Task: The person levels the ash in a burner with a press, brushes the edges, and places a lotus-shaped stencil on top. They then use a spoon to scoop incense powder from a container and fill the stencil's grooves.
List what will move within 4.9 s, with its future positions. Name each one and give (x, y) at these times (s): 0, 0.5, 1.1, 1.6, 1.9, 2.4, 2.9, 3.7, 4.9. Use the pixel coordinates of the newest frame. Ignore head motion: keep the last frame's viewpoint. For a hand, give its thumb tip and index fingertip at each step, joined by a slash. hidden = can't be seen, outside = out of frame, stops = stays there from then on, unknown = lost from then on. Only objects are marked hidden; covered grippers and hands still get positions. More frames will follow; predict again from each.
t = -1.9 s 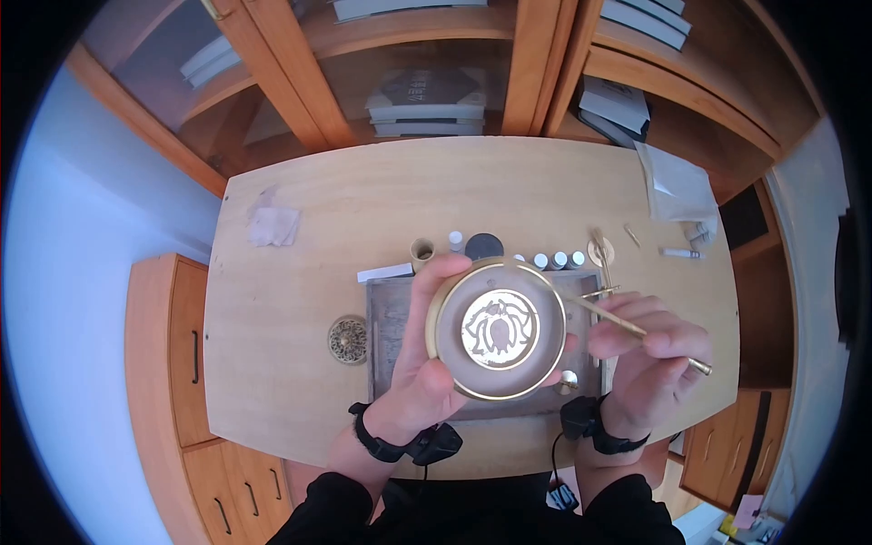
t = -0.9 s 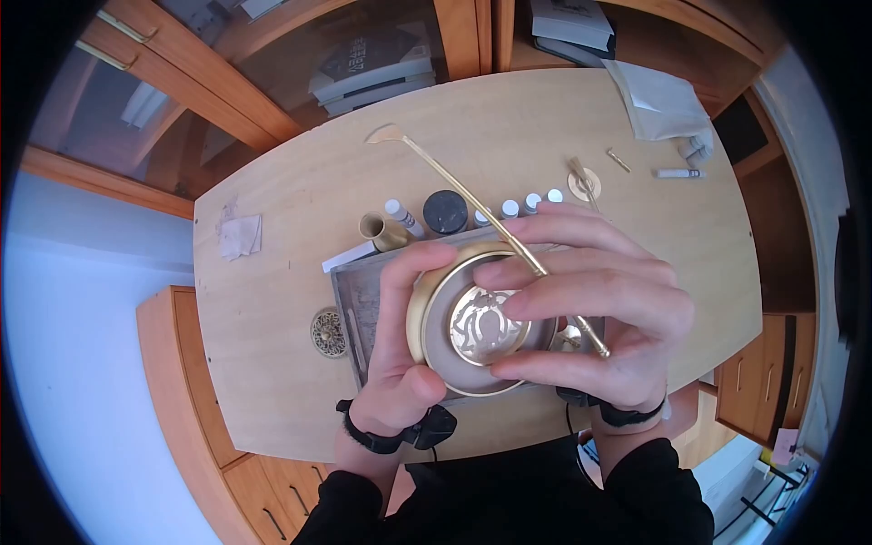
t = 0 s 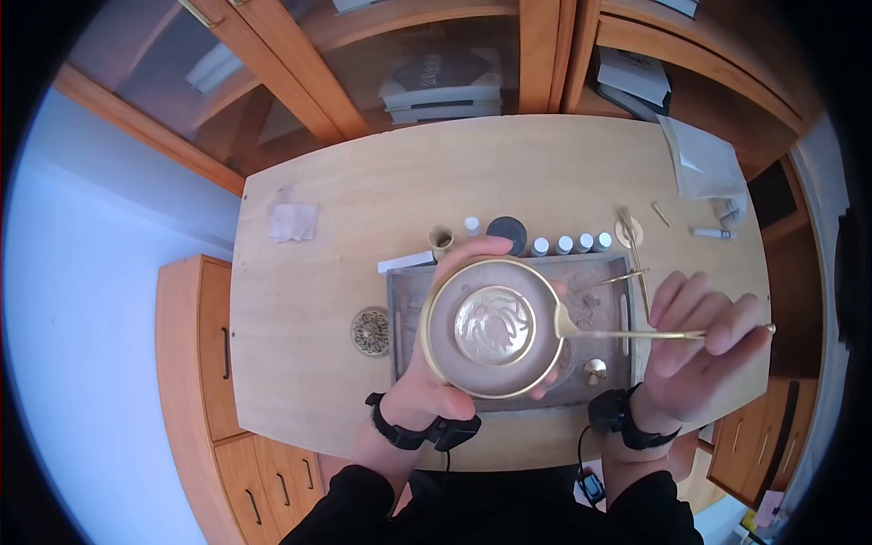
round brass incense burner with lotus stencil: (492, 327) (518, 356) (515, 353) (514, 350) (516, 334) (519, 313) (533, 356) stops
long brass incense spatula: (654, 334) (620, 348) (626, 346) (628, 338) (640, 335) (664, 319) (649, 363) (631, 367) (639, 359)
left hand: (460, 425)/(499, 238) (495, 471)/(545, 269) (490, 465)/(533, 263) (491, 456)/(501, 239) (522, 451)/(505, 237) (472, 379)/(474, 220) (527, 459)/(541, 263) (531, 454)/(533, 266) (517, 462)/(537, 271)
right hand: (771, 328)/(715, 353) (737, 332)/(661, 349) (741, 330)/(666, 345) (738, 330)/(665, 342) (754, 333)/(686, 340) (766, 319)/(712, 334) (764, 339)/(699, 360) (739, 361)/(659, 372) (751, 337)/(673, 361)

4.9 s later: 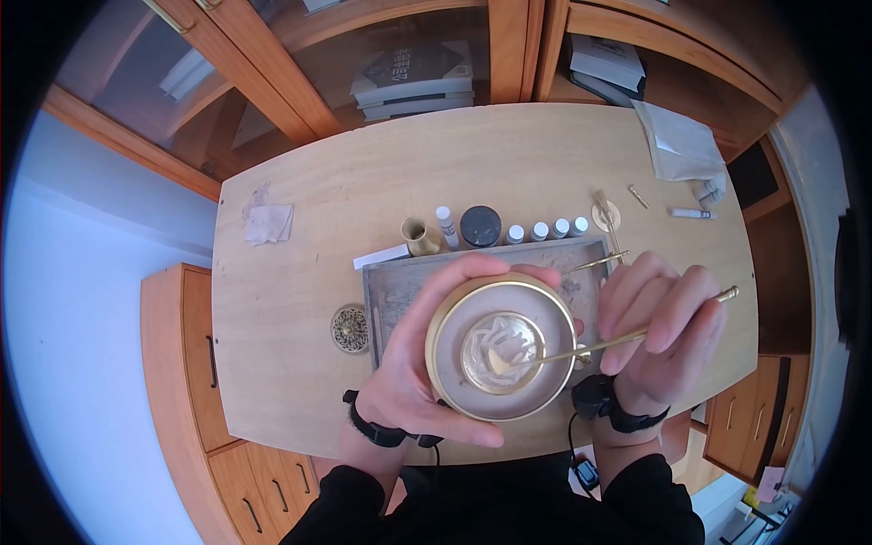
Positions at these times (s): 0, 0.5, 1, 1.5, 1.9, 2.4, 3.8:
right hand: (735, 312)/(653, 341) (724, 305)/(645, 341) (736, 293)/(663, 327) (725, 305)/(652, 332) (732, 297)/(655, 326) (738, 301)/(660, 326) (727, 306)/(646, 327)

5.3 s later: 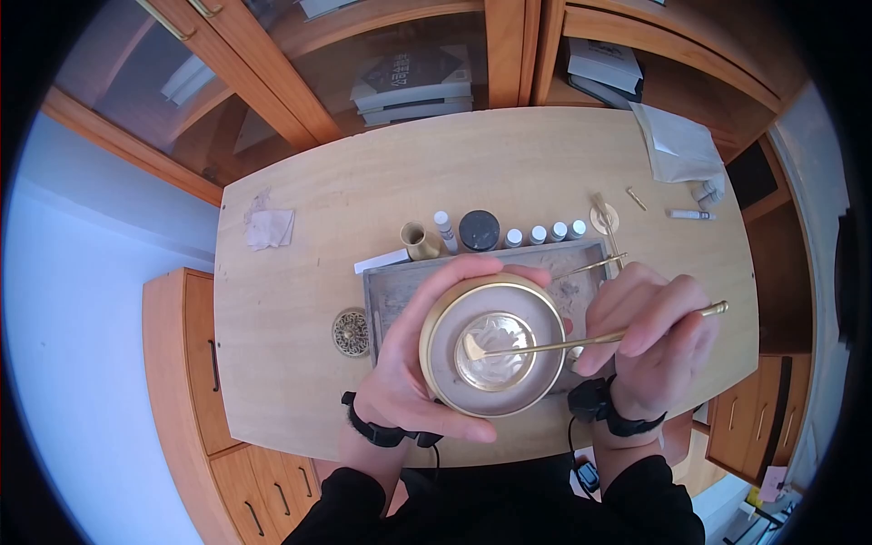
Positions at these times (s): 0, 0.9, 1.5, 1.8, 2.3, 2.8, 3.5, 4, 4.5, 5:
round brass incense burner with lotus stencil: hidden (498, 352) (493, 337) stops
long brass incense spatula: (599, 341) (615, 340) (621, 337) (625, 330) (628, 328) (623, 332) (625, 327) (625, 328) (630, 330) (633, 332)
right hand: (711, 325)/(626, 342) (725, 339)/(636, 345) (724, 355)/(640, 346) (730, 347)/(646, 339) (738, 320)/(657, 328) (733, 320)/(653, 334) (731, 319)/(652, 330) (731, 325)/(651, 331) (735, 331)/(654, 335) (741, 332)/(657, 340)

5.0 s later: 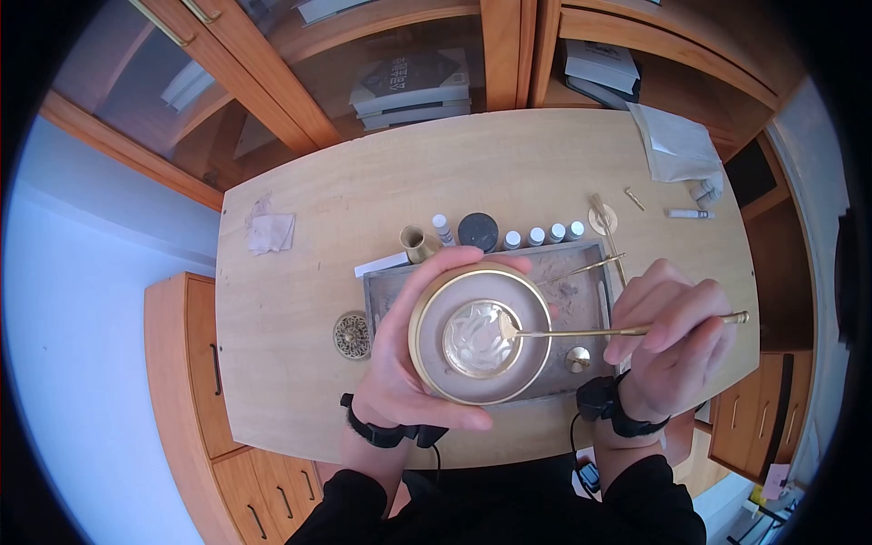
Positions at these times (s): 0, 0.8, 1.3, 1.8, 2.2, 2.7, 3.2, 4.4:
round brass incense burner with lotus stencil: (481, 335) (460, 315) (472, 312) (474, 331) (471, 331) (466, 335) hidden (472, 337)
long brass incense spatula: (625, 331) (638, 316) (629, 314) (635, 328) (614, 319) (607, 317) stops
left hand: (486, 436)/(478, 244) (515, 419)/(451, 232) (403, 358)/(425, 225) (513, 426)/(456, 242) (521, 411)/(438, 248) (522, 406)/(428, 255) unknown
right hand: (735, 330)/(650, 339) (751, 311)/(682, 326) (741, 314)/(670, 319) (741, 304)/(684, 323) (720, 300)/(663, 317) (712, 296)/(656, 316) (713, 295)/(652, 315) (714, 291)/(650, 308)

